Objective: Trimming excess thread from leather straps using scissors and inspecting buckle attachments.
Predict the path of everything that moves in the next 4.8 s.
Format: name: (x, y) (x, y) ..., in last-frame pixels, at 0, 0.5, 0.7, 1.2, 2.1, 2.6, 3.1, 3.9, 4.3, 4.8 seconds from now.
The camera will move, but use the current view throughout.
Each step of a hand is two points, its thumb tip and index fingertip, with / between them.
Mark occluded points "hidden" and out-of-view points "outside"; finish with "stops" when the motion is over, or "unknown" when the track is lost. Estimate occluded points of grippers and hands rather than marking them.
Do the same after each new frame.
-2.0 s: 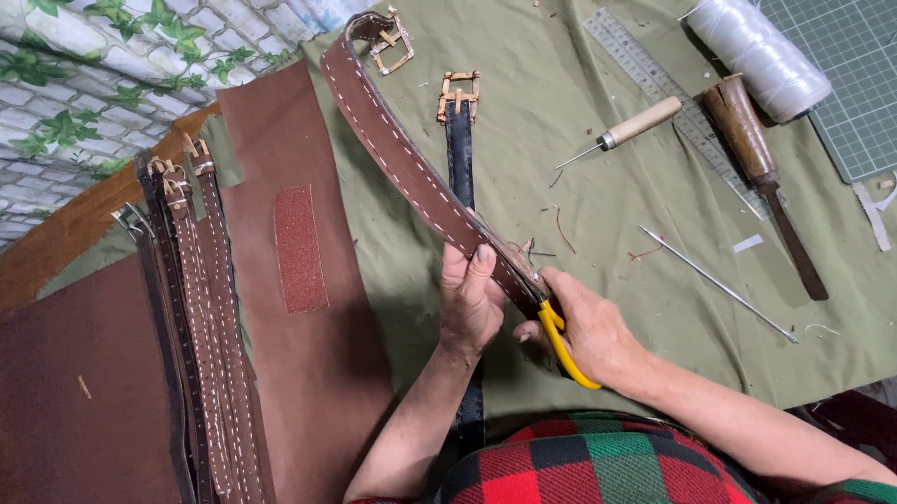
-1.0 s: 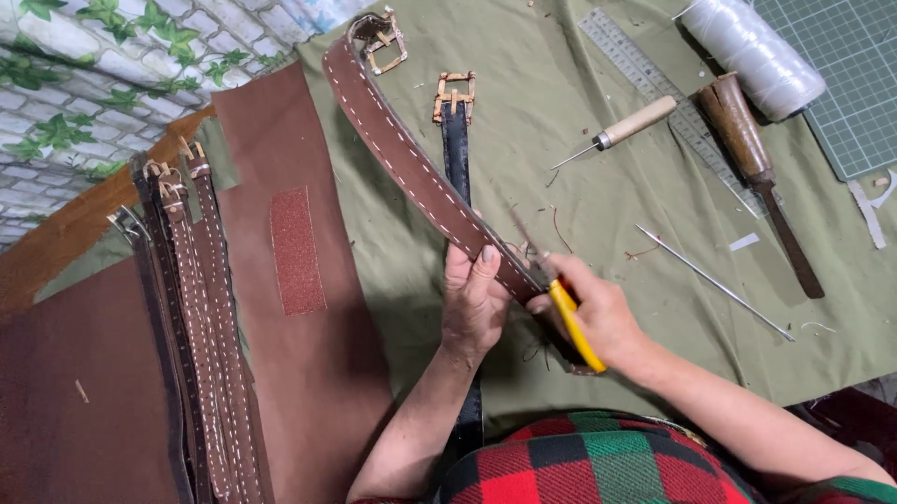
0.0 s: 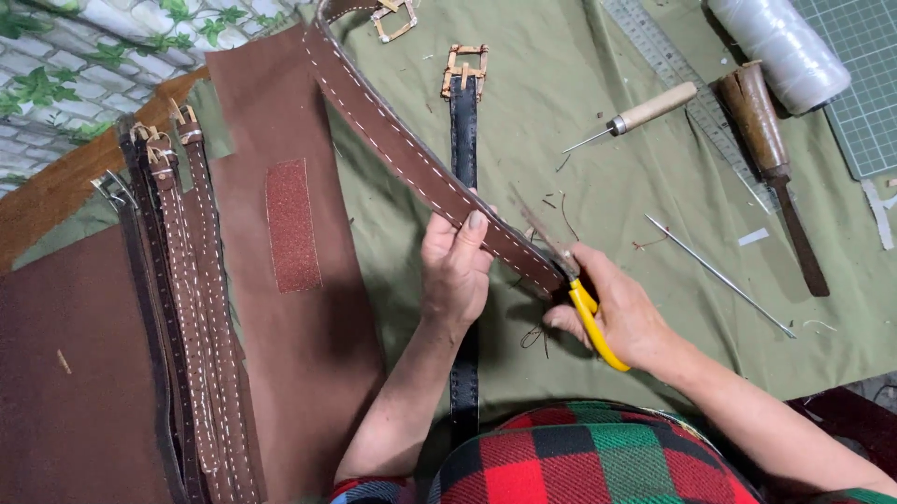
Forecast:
wide brown leather belt with white stitching and wooden buckle: (381, 129) (393, 121) (400, 122) (400, 123) (404, 121) (400, 125) (401, 121) (395, 123) stops
scissors with yellow and red handles: (575, 284) (565, 288) (561, 286) (557, 284) (557, 278) (560, 285) (558, 284) (554, 282) (554, 280) (560, 274)
left hand: (482, 212)/(475, 187) (496, 224)/(488, 195) (504, 229)/(497, 200) (502, 229)/(492, 199) (509, 228)/(499, 200) (503, 231)/(494, 204) (504, 233)/(497, 205) (503, 227)/(494, 200) stops
right hand: (537, 316)/(560, 248) (530, 323)/(554, 258) (529, 321)/(552, 258) (525, 307)/(547, 268) (528, 294)/(541, 258) (523, 318)/(551, 268) (525, 322)/(550, 260) (525, 302)/(545, 267) (525, 297)/(541, 261) (539, 289)/(544, 253)

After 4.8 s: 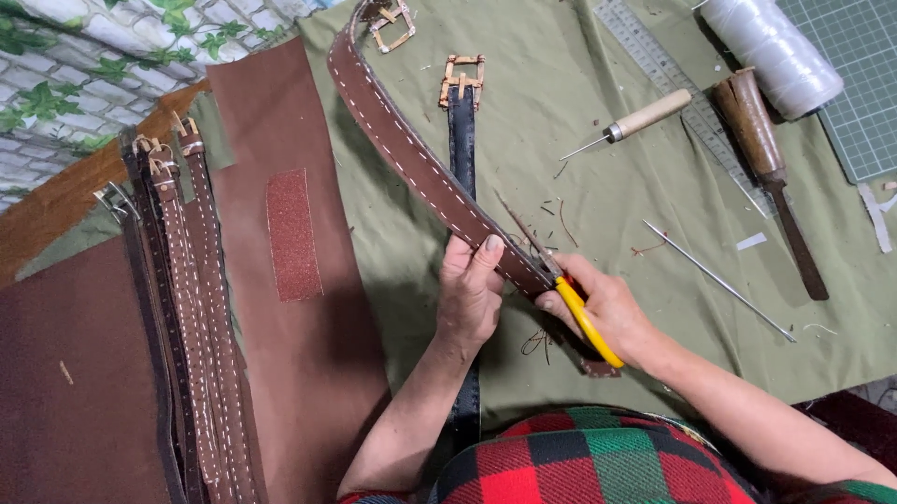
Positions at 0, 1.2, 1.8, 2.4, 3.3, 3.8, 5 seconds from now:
wide brown leather belt with white stitching and wooden buckle: (388, 136) (389, 128) (353, 114) (328, 107) (309, 154) (316, 170) (454, 252)
scissors with yellow and red handles: (559, 281) (566, 277) (560, 275) (563, 265) (576, 266) (547, 312) (644, 249)
left hand: (499, 234)/(490, 206) (524, 258)/(515, 234) (516, 266)/(504, 242) (523, 266)/(506, 238) (473, 248)/(445, 216) (394, 231)/(388, 216) (407, 452)/(424, 407)
right hand: (538, 296)/(542, 261) (534, 303)/(537, 259) (530, 301)/(528, 257) (527, 288)/(529, 244) (550, 293)/(552, 248) (527, 348)/(520, 311) (461, 134)/(468, 152)

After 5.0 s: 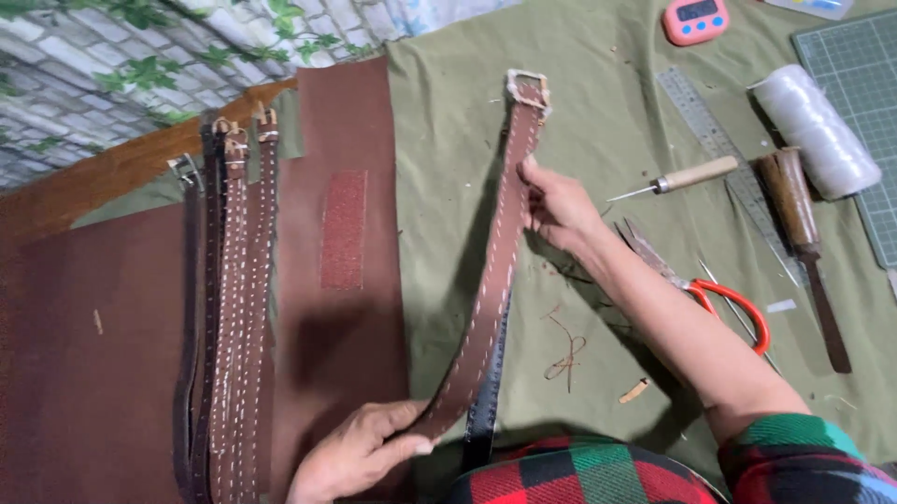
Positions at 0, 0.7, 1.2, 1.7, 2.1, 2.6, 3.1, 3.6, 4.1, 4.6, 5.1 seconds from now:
wide brown leather belt with white stitching and wooden buckle: (499, 266) (495, 334) (510, 357) (509, 365) (514, 370) (524, 376) stops
left hand: (433, 442)/(450, 406) (461, 177)/(420, 120) (475, 218)/(449, 154) (470, 246)/(440, 185) (468, 242)/(444, 186) (465, 236)/(447, 201) (439, 237)/(435, 216) (463, 253)/(453, 247) (468, 261)/(450, 255) (469, 265)/(447, 260) (449, 255)/(440, 255)
right hand: (519, 163)/(522, 180) (483, 258)/(482, 231) (515, 247)/(510, 200) (500, 233)/(490, 200) (487, 256)/(489, 225) (485, 252)/(490, 217) (486, 260)/(487, 224) (477, 259)/(481, 225) (475, 260)/(481, 223) stops

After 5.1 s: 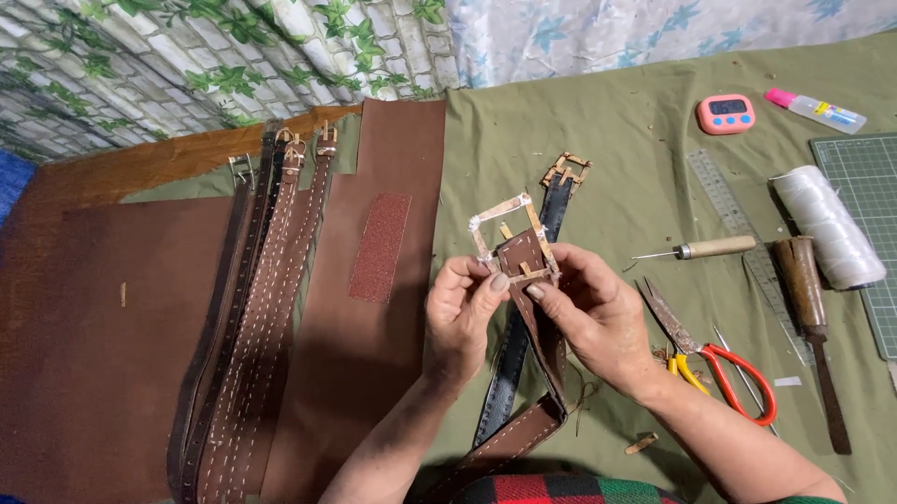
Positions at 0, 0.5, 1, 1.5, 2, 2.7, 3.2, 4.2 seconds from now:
wide brown leather belt with white stitching and wooden buckle: (554, 400) (555, 400) (553, 396) (525, 383) (525, 369) (522, 377) (517, 380) (498, 391)
left hand: (500, 276)/(490, 275) (522, 281)/(505, 256) (527, 283)/(512, 260) (559, 276)/(567, 253) (573, 256)/(562, 243) (563, 260)/(559, 257) (557, 256)/(553, 243) (556, 268)/(552, 255)
right hand: (523, 289)/(537, 249) (552, 265)/(547, 248) (558, 265)/(562, 245) (584, 250)/(568, 243) (599, 242)/(582, 256) (595, 255)/(597, 239) (587, 255)/(586, 245) (580, 267)/(593, 255)

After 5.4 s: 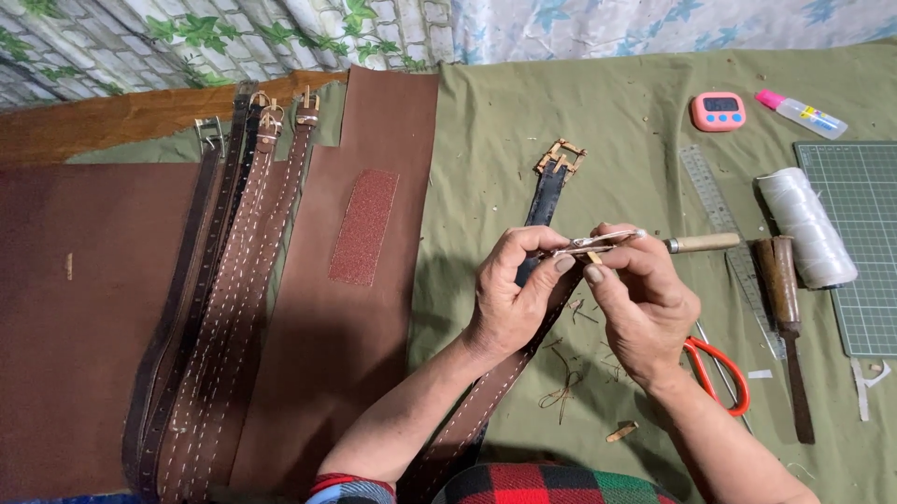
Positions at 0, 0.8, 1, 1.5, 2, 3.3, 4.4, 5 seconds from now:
left hand: (568, 254)/(563, 242) (572, 254)/(569, 245) (566, 252)/(564, 240) (569, 247)/(560, 235) (563, 244)/(553, 236) (542, 251)/(545, 242) (571, 252)/(560, 247) (554, 234)/(546, 232)
right hand: (590, 268)/(601, 260) (597, 257)/(611, 247) (602, 248)/(605, 238) (599, 236)/(598, 241) (581, 243)/(589, 240) (592, 228)/(624, 194) (571, 233)/(587, 222) (592, 225)/(584, 210)

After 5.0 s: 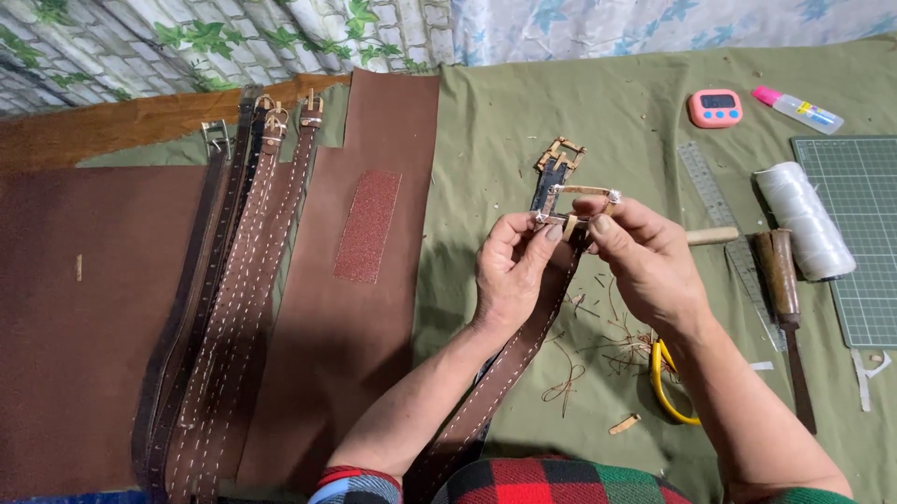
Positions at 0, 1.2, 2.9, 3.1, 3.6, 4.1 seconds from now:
wide brown leather belt with white stitching and wooden buckle: (507, 364) (343, 295) (209, 292) (213, 295) (207, 288) (192, 308)
left hand: (557, 226)/(549, 225) outside/(350, 502) (144, 452)/(143, 438) (150, 453)/(148, 439) (121, 442)/(111, 440) (259, 305)/(257, 304)
right hand: (594, 217)/(586, 203) (351, 97)/(354, 107) (262, 105)/(269, 93) (255, 107)/(261, 98) (273, 125)/(280, 109) (545, 288)/(542, 271)

